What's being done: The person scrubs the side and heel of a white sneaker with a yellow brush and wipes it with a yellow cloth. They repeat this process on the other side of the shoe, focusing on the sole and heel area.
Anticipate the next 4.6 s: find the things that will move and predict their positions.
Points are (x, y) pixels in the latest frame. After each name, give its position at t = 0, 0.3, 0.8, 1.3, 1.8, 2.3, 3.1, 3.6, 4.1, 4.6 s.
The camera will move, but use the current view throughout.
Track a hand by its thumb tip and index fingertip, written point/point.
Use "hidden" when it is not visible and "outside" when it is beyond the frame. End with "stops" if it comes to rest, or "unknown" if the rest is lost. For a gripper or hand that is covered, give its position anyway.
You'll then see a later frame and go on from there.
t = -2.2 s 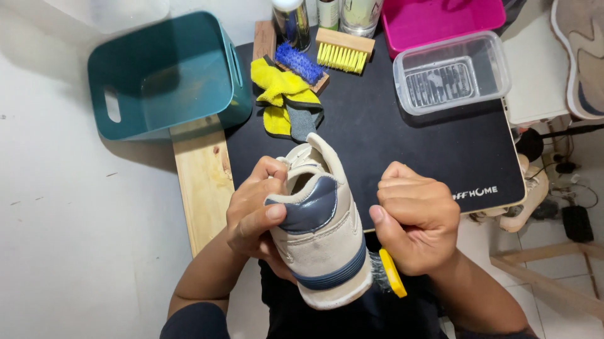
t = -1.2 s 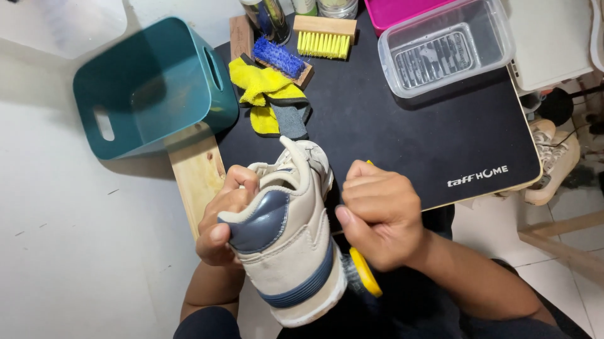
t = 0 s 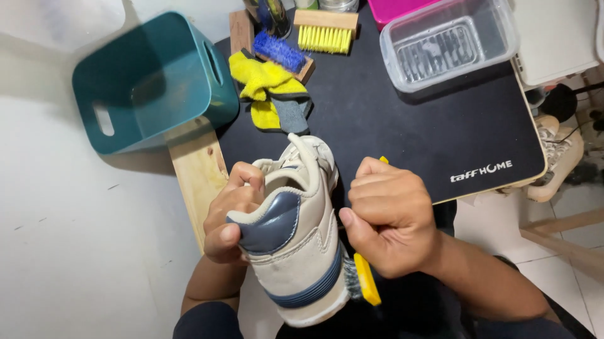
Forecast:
white sneaker with navy heel: (294, 235) (297, 248) (314, 261) (346, 262) (345, 255) (332, 242) (377, 230) (440, 218) (448, 205) (468, 176)
yellow long-handled brush: (364, 271) (369, 288) (382, 323) (421, 281) (419, 295) (411, 302) (464, 266) (468, 296) (517, 266) (493, 233)
left hand: (246, 232)/(241, 226) (265, 251)/(245, 238) (302, 296)/(279, 249) (344, 299)/(319, 241) (343, 297)/(315, 231) (326, 299)/(298, 210) (374, 293)/(358, 195) (446, 268)/(463, 183) (467, 255)/(477, 166) (504, 225)/(506, 127)
right hand: (338, 201)/(376, 237) (347, 221)/(391, 248) (391, 248)/(445, 302) (439, 216)/(490, 277) (430, 226)/(471, 274) (413, 225)/(444, 278) (499, 194)/(546, 264) (530, 242)/(555, 309) outside (577, 208)/(582, 279)

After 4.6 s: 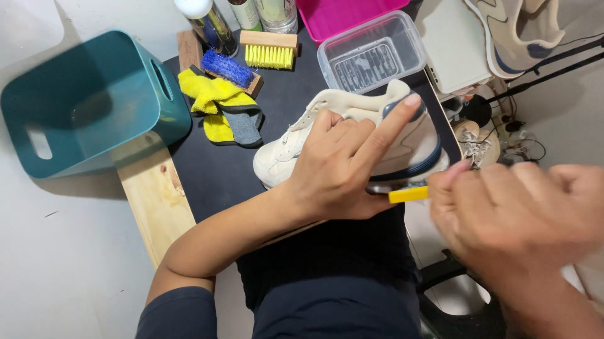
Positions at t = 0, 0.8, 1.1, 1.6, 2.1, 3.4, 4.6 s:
white sneaker with navy heel: (389, 146) (386, 143) (386, 142) (382, 139) (379, 141) (374, 117) (377, 98)
yellow long-handled brush: (415, 194) (415, 182) (426, 175) (437, 167) (428, 183) (431, 155) (377, 151)
left hand: (422, 184)/(409, 100) (410, 177)/(402, 92) (405, 177)/(401, 93) (403, 175)/(395, 89) (402, 182)/(396, 89) (362, 155)/(384, 66) (372, 147)/(380, 63)
right hand: (470, 163)/(479, 218) (472, 139)/(484, 197) (488, 122)/(497, 183) (494, 116)/(517, 178) (485, 134)/(502, 191) (484, 108)/(505, 166) (417, 106)/(428, 154)

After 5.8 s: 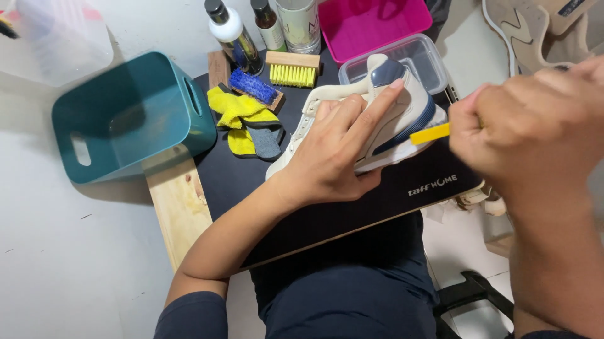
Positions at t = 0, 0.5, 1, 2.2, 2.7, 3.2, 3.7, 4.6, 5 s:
white sneaker with navy heel: (389, 118) (360, 97) (383, 121) (390, 115) (385, 117) (388, 117) (368, 117) (313, 182) (366, 212)
yellow long-handled brush: (434, 133) (389, 165) (439, 133) (403, 162) (425, 144) (462, 114) (463, 113) (422, 183) (413, 180)
left hand: (375, 164)/(394, 87) (378, 167)/(399, 88) (379, 165)/(395, 83) (373, 164)/(394, 83) (374, 162)/(390, 83) (371, 162)/(394, 81) (373, 183)/(354, 62) (270, 145)/(301, 48) (332, 183)/(348, 100)
right hand: (502, 97)/(506, 135) (421, 119)/(438, 160) (514, 93)/(517, 145) (453, 121)/(459, 157) (492, 105)/(494, 148) (522, 78)/(537, 121) (468, 82)/(464, 141) (373, 169)/(373, 167) (424, 182)/(385, 186)

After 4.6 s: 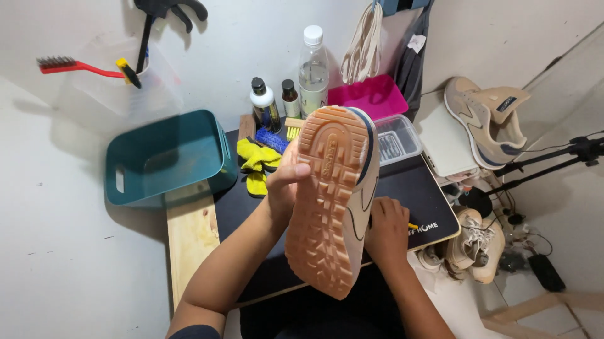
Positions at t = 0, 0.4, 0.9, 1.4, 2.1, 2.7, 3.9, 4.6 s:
white sneaker with navy heel: (332, 198) (369, 230) (364, 236) (346, 219) (335, 225) (335, 222) (336, 217) (350, 241)
yellow long-handled brush: (412, 226) (403, 217) (390, 203) stops
yellow and gray cloth: (257, 163) (257, 163) (257, 163) (263, 176) (291, 178) (288, 172) (280, 213) (286, 228)
left hand: (308, 166)/(329, 112) (345, 200)/(356, 147) (298, 171)/(287, 143) (243, 173)/(241, 172) (302, 185)/(299, 175) (289, 166)/(293, 165) (276, 194)/(272, 212) (329, 286)/(299, 226)
right hand: (371, 214)/(371, 212) (411, 210)/(382, 212) (393, 220)/(372, 204) (364, 199)/(366, 208) (340, 208)/(349, 217) (339, 202)/(346, 213) (358, 243)/(370, 240) (380, 277)/(384, 226)

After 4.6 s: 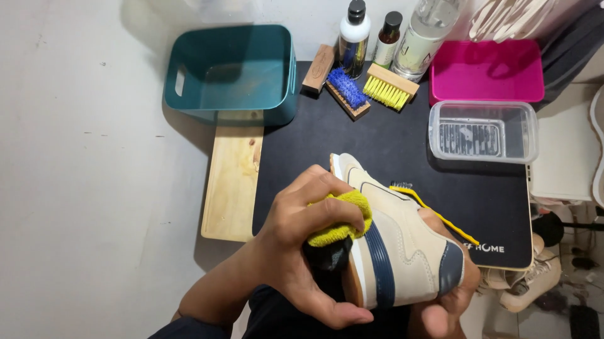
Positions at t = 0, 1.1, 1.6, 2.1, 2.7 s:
white sneaker with navy heel: (396, 240) (374, 246) (376, 256) (378, 264) (365, 261)
yellow and gray cloth: (338, 224) (303, 312) (276, 234) (312, 199) (296, 234)
left hand: (370, 322)/(356, 228) (333, 321)/(341, 327) (284, 286)/(277, 249) (309, 225)/(320, 206) (299, 270)/(304, 263)
right hand: (418, 296)/(444, 239) (422, 294)/(410, 241) unknown

